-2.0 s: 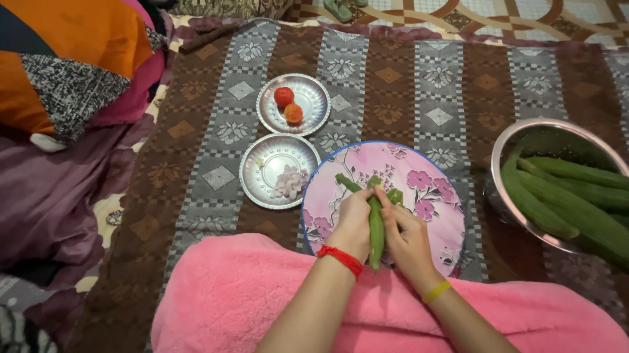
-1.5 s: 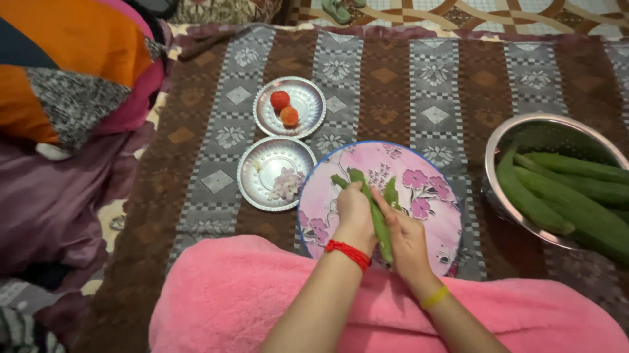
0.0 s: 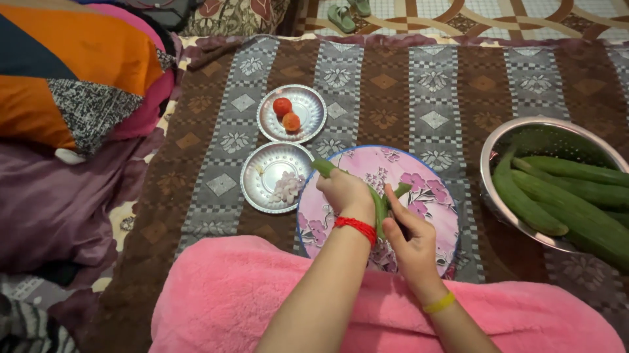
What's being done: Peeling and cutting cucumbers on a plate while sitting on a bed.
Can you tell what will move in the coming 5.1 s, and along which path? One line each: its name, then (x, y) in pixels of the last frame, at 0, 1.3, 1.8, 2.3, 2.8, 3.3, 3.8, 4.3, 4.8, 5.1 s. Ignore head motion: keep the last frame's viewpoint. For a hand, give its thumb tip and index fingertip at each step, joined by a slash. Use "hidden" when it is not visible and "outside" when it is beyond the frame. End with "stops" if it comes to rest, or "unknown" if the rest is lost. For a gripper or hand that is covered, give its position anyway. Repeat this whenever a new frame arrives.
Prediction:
long green cucumber: (366, 192) (349, 226) (362, 228) (363, 218) (358, 216) (343, 218) (350, 219) (345, 220) (336, 212) (337, 214)
black-handled knife: (393, 218) (377, 227) (375, 235) (377, 240) (386, 239) (385, 239) (382, 240) (398, 229) (407, 223) (401, 222)
left hand: (330, 173)/(329, 173) (343, 200)/(358, 206) (357, 198)/(374, 200) (347, 193)/(358, 194) (348, 182)/(363, 194) (364, 199)/(353, 182) (370, 210)/(360, 186) (358, 196)/(355, 184) (332, 191)/(339, 186) (331, 198)/(347, 184)
right hand: (383, 220)/(390, 187) (362, 232)/(366, 197) (356, 246)/(363, 204) (369, 252)/(363, 208) (390, 219)/(386, 195) (389, 220)/(386, 221) (384, 223)/(384, 222) (405, 211)/(397, 211) (389, 250)/(402, 229) (390, 239)/(407, 220)

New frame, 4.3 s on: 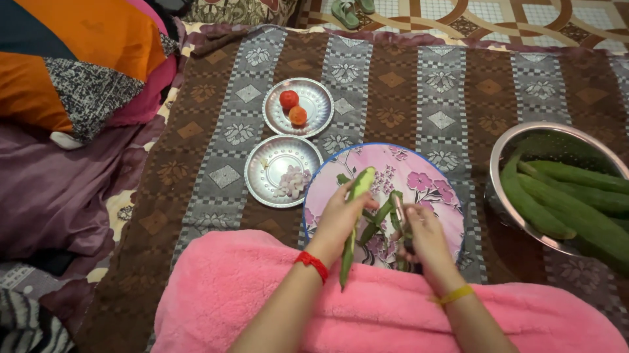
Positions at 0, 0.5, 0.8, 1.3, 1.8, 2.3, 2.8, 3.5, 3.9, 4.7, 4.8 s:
long green cucumber: (353, 218) (342, 209) (344, 211) (359, 220) (371, 198) (362, 215) (362, 224) (359, 229) (366, 225) (359, 230) (359, 231)
black-handled knife: (404, 227) (411, 222) (405, 221) (411, 215) (404, 218) (395, 205) (392, 213) (396, 215) (402, 214) (387, 219) (387, 221)
left hand: (367, 194)/(363, 182) (339, 188)/(346, 184) (339, 195)/(355, 182) (363, 197)/(377, 209) (362, 194)/(367, 188) (358, 202)/(372, 202) (368, 205)/(378, 217) (369, 208)/(378, 222) (368, 206)/(381, 212) (365, 206)/(377, 211) (365, 207)/(375, 215)
right hand: (412, 210)/(403, 210) (394, 248)/(406, 228) (394, 238)/(411, 220) (391, 223)/(394, 192) (376, 223)/(381, 208) (388, 214)/(394, 188) (366, 228)/(383, 174) (378, 228)/(385, 189) (382, 217)/(394, 178) (365, 228)/(376, 188) (368, 226)/(377, 192)

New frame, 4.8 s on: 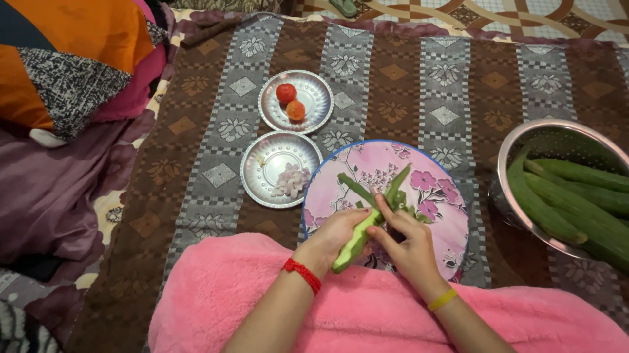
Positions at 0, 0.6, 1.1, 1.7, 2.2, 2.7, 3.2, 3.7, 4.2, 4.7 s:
long green cucumber: (360, 235) (362, 230) (361, 238) (360, 240) (362, 212) (364, 209) (369, 212) (367, 207) (372, 210) (382, 226)
black-handled knife: (391, 227) (398, 223) (396, 227) (392, 230) (385, 226) (395, 230) (401, 224) (399, 224) (397, 229) (404, 216)
left hand: (366, 210)/(377, 218) (364, 208)/(375, 217) (369, 213)/(380, 228) (370, 211)/(382, 223) (351, 189)/(358, 193) (340, 185)/(350, 191) (337, 193)/(347, 198) (347, 189)/(355, 196) (347, 190)/(351, 187) (367, 209)/(369, 207)
right hand: (371, 231)/(380, 195) (371, 241)/(387, 190) (379, 236)/(383, 193) (377, 230)/(377, 199) (369, 238)/(374, 200) (369, 243)/(379, 198) (374, 243)/(392, 197) (373, 240)/(388, 194) (391, 228)/(386, 202) (374, 241)/(384, 222)

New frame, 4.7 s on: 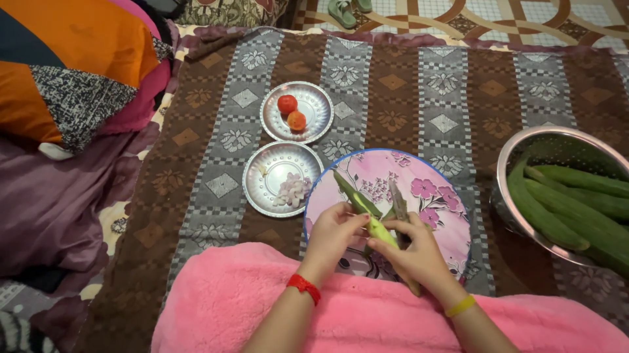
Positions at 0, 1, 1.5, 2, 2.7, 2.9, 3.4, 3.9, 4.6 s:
long green cucumber: (379, 231) (378, 235) (386, 229) (417, 263) (405, 243) (390, 237) (379, 249) (363, 237) (376, 225)
black-handled knife: (402, 222) (390, 220) (393, 208) (391, 237) (417, 245) (408, 242) (409, 241) (411, 213) (428, 233)
tapered green cucumber tip: hidden hidden (354, 198) (327, 165) (346, 207) (350, 212) (350, 212) (350, 212) hidden
left hand: (364, 215)/(367, 212) (362, 215)/(369, 221) (362, 207)/(369, 216) (342, 180)/(340, 181) (350, 221)/(334, 214) (372, 222)/(371, 234) (380, 233)/(382, 234) (360, 215)/(375, 223) (372, 229)/(380, 207)
right hand: (373, 246)/(382, 227) (374, 243)/(386, 229) (376, 232)/(384, 227) (398, 214)/(395, 232) (432, 206)/(410, 211) (422, 204)/(398, 207) (397, 222)/(397, 201) (398, 224)/(410, 185) (404, 220)/(400, 221)

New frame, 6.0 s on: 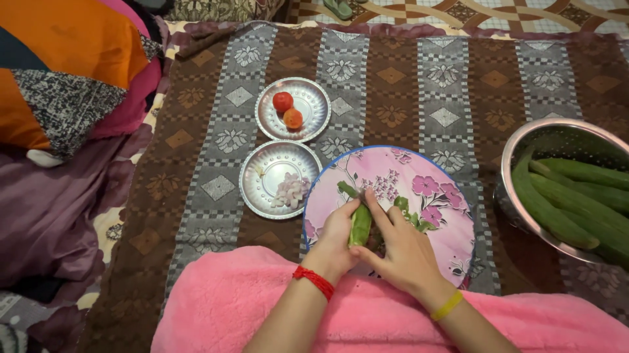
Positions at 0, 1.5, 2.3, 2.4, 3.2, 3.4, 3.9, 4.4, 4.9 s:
long green cucumber: (360, 224) (369, 228) (348, 207) (352, 212) (353, 208) (341, 209) (342, 221) (345, 215) (346, 217)
black-handled knife: (376, 231) (397, 237) (387, 241) (390, 242) (399, 231) (400, 241) (392, 241) (390, 234) (391, 233)
left hand: (358, 200)/(374, 206) (365, 197)/(382, 200) (339, 193)/(351, 197) (343, 190)/(354, 195) (369, 220)/(349, 195) (357, 221)/(334, 195) (357, 235)/(337, 207) (362, 236)/(338, 203) (360, 230)/(338, 206)
right hand: (351, 252)/(371, 189) (369, 254)/(380, 191) (373, 241)/(368, 211) (372, 239)/(372, 207) (386, 227)/(382, 199) (396, 222)/(388, 194) (397, 227)/(396, 224) (373, 239)/(382, 210) (371, 245)/(374, 233)

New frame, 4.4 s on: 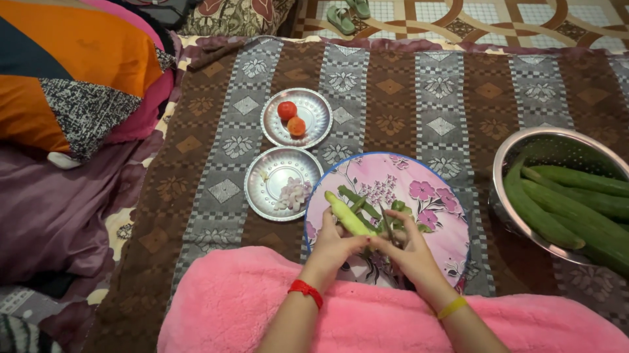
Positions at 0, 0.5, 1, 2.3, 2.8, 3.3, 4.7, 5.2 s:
long green cucumber: (349, 218) (350, 220) (346, 216) (357, 234) hidden hidden hidden hidden
black-handled knife: (392, 237) (393, 236) (393, 241) (409, 225) (407, 234) (395, 239) (389, 238) (393, 231)
small pale cucumber end piece: hidden hidden hidden (386, 238) (377, 235) (376, 234) (374, 228) (372, 223)
left hand: (365, 238)/(342, 206) (363, 232)/(342, 209) (358, 224)/(330, 199) (359, 246)/(351, 231) (372, 236)/(375, 227) (365, 233)/(369, 225) (368, 226)/(371, 225) (372, 221)/(373, 218)
right hand: (376, 242)/(385, 214) (374, 247)/(377, 236) (374, 248)/(378, 239) (394, 235)/(394, 235) (387, 237)/(395, 219) (375, 249)/(375, 208) (377, 237)/(376, 210) (383, 231)/(378, 212)

